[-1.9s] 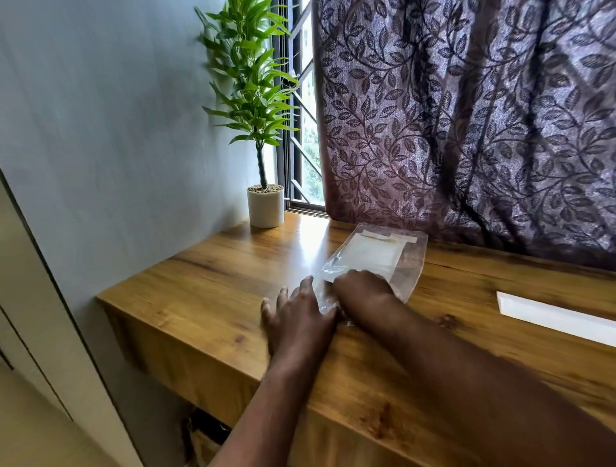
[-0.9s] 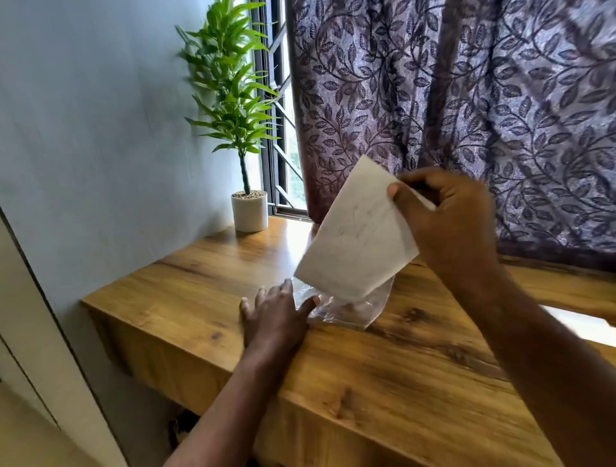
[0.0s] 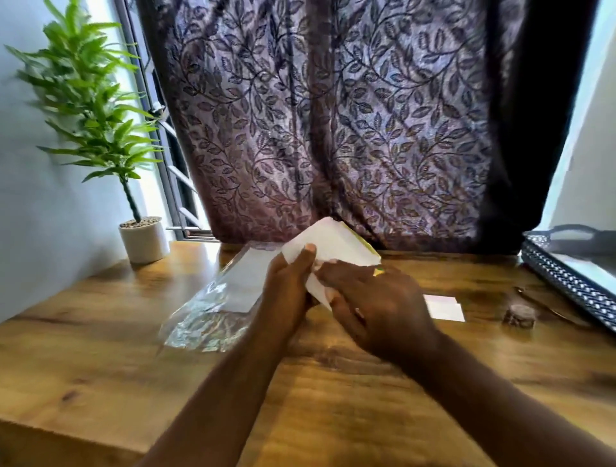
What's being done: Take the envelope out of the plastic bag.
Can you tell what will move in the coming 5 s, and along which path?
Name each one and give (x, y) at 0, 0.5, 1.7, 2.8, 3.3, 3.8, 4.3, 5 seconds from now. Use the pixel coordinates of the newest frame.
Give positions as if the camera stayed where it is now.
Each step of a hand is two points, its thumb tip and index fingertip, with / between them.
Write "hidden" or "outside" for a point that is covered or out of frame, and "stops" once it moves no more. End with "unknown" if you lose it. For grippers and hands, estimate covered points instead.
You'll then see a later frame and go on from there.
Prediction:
white envelope with handwriting: (332, 250) (383, 301) (387, 319) (379, 342) (368, 343) (369, 347) (372, 345) (375, 345)
left hand: (313, 247)/(326, 247) (337, 269)/(341, 266) (327, 286)/(328, 292) (407, 281)/(395, 300) (397, 278)/(398, 284) (402, 286)/(400, 284) (393, 284)/(396, 286) (399, 285)/(401, 291)
right hand: (331, 283)/(320, 265) (439, 271)/(440, 273) (454, 277)/(455, 278) (426, 276)/(424, 271) (424, 293)/(426, 268) (425, 281)/(431, 289) (414, 317)/(418, 299) (420, 295)/(421, 305)

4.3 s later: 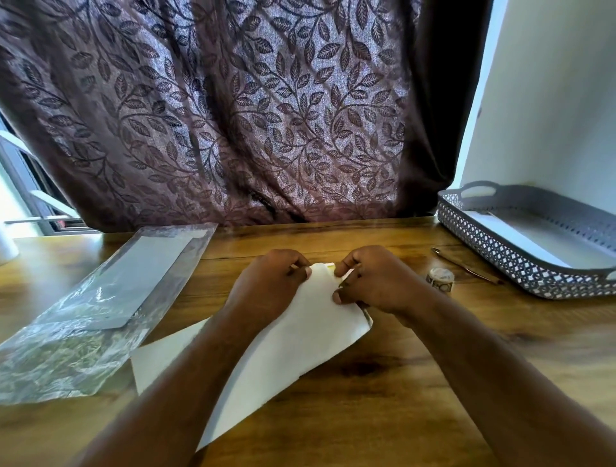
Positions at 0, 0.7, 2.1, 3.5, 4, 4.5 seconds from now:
white envelope with handwriting: (287, 342) (289, 343) (279, 256) (255, 255) (257, 254) (283, 256)
folded white paper strip: hidden hidden (334, 283) (400, 189) (372, 219) (365, 228)
left hand: (308, 265)/(312, 266) (313, 266)/(317, 272) (304, 285)/(284, 209) (290, 285)/(252, 207) (295, 283)/(255, 204) (321, 288)/(291, 209)
right hand: (332, 301)/(336, 279) (337, 275)/(340, 285) (399, 212)/(382, 222) (452, 200)/(457, 197) (426, 208)/(426, 203) (370, 226)/(373, 225)

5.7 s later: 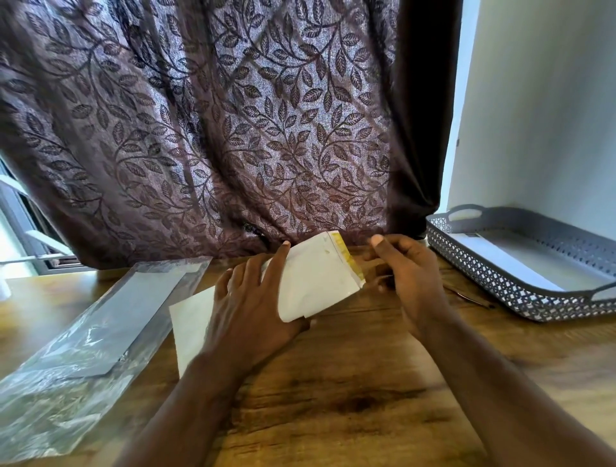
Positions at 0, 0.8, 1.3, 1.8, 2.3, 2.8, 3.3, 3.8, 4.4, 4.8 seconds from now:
white envelope with handwriting: (279, 292) (303, 377) (290, 398) (305, 396) (310, 398) (310, 393) (290, 328) (333, 341) (334, 376) (335, 378)
left hand: (320, 322)/(281, 243) (307, 301)/(314, 305) (302, 285)/(304, 303) (308, 303)/(308, 302) (314, 306)/(311, 311) (290, 300)/(298, 304) (297, 292)/(309, 301) (286, 280)/(310, 297) (301, 315)/(283, 285) (330, 305)/(323, 282)
right hand: (373, 239)/(367, 245) (341, 281)/(339, 274) (322, 297)/(316, 302) (320, 292)/(318, 299) (310, 313)/(314, 318) (334, 312)/(327, 313) (369, 242)/(341, 254) (353, 267)/(349, 274) (346, 298)/(356, 305) (422, 285)/(415, 270)

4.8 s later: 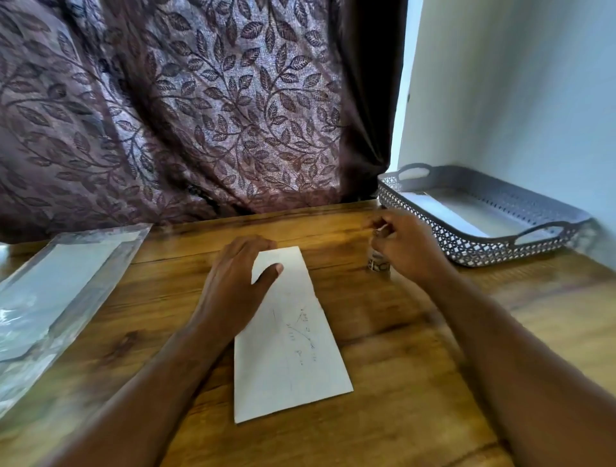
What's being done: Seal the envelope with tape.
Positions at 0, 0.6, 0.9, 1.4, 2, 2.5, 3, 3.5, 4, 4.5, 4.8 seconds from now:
small patterned tape roll: (378, 260) (355, 261) (295, 261) (294, 265) (295, 264) (295, 268) (299, 263) (364, 238) (379, 247) stops
small piece of patterned tape: hidden hidden hidden hidden hidden hidden (283, 262) (280, 260) (294, 258) (302, 261) (294, 270)
left hand: (279, 264)/(272, 242) (277, 263)/(277, 246) (290, 267)/(289, 248) (285, 266)/(282, 259) (286, 259)/(290, 255) (285, 263)/(278, 263) (278, 256)/(277, 259) (274, 253)/(273, 257) (282, 262)/(284, 258) (285, 267)/(292, 262) (269, 259)/(273, 257)
right hand: (370, 240)/(364, 226) (356, 271)/(347, 244) (297, 276)/(294, 251) (297, 283)/(294, 254) (296, 277)/(295, 256) (301, 283)/(288, 253) (298, 275)/(296, 256) (352, 243)/(362, 230) (364, 239)/(378, 228) (308, 262)/(309, 264) (294, 268)/(296, 270)

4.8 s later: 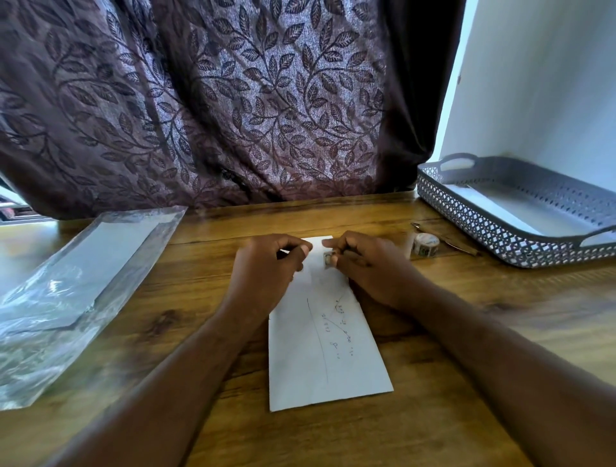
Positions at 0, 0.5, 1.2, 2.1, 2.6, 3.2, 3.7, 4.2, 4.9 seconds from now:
white envelope with handwriting: (321, 327) (315, 353) (322, 360) (321, 356) (321, 356) (321, 355) (320, 356) stops
small piece of patterned tape: (330, 259) (328, 278) (323, 258) (322, 259) stops
left hand: (305, 246)/(309, 244) (315, 274)/(304, 255) (323, 284)/(302, 250) (325, 282)/(310, 245) (323, 282)/(311, 247) (323, 281)/(310, 259) (321, 283)/(316, 263) (316, 284)/(322, 263) (319, 285)/(316, 255)
right hand: (330, 257)/(332, 259) (329, 280)/(331, 280) (314, 255)/(336, 259) (309, 254)/(333, 263) (310, 257)/(337, 258) (317, 257)/(334, 253) (319, 255)/(335, 251) (325, 263)/(333, 254) (334, 245)/(338, 251)

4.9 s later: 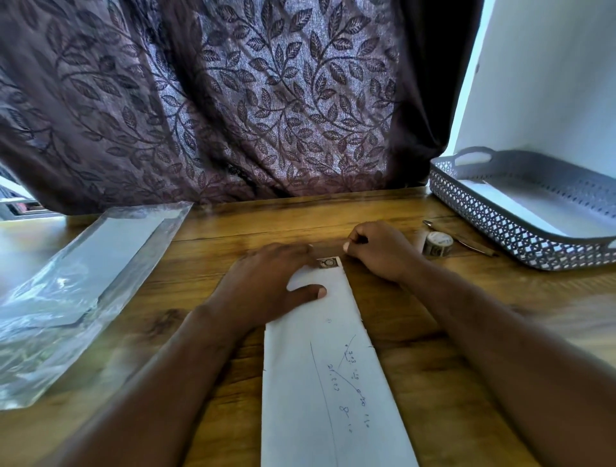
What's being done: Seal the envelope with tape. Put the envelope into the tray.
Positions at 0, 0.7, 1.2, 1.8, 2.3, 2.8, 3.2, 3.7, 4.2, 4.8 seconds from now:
white envelope with handwriting: (322, 364) (346, 333) (370, 282) (413, 230) (581, 184) (549, 194) (538, 197) (527, 205) stops
small patterned tape roll: (438, 245) (438, 245) (438, 245) (438, 245) (438, 245) (438, 245) (438, 245) (438, 245) (438, 245) (425, 232)
small piece of patterned tape: (327, 263) (305, 226) (359, 176) (380, 149) hidden hidden hidden hidden hidden hidden
slim brown pen: (460, 240) (460, 240) (460, 240) (460, 240) (460, 240) (460, 240) (460, 240) (460, 240) (460, 240) (447, 230)
left hand: (326, 286)/(323, 255) (286, 241)/(275, 214) (338, 258)/(341, 247) (380, 232)/(386, 238) (511, 272)/(509, 271) (504, 274)/(506, 269) (499, 270)/(503, 265) (465, 254)/(476, 251) (451, 255)/(434, 224) (444, 238)/(425, 220)
right hand: (341, 244)/(346, 250) (330, 272)/(333, 266) (381, 220)/(379, 231) (495, 260)/(486, 260) outside (611, 193)/(600, 197) (590, 198)/(605, 197) (597, 197)/(590, 200) (485, 239)/(475, 231) (461, 238)/(459, 231)

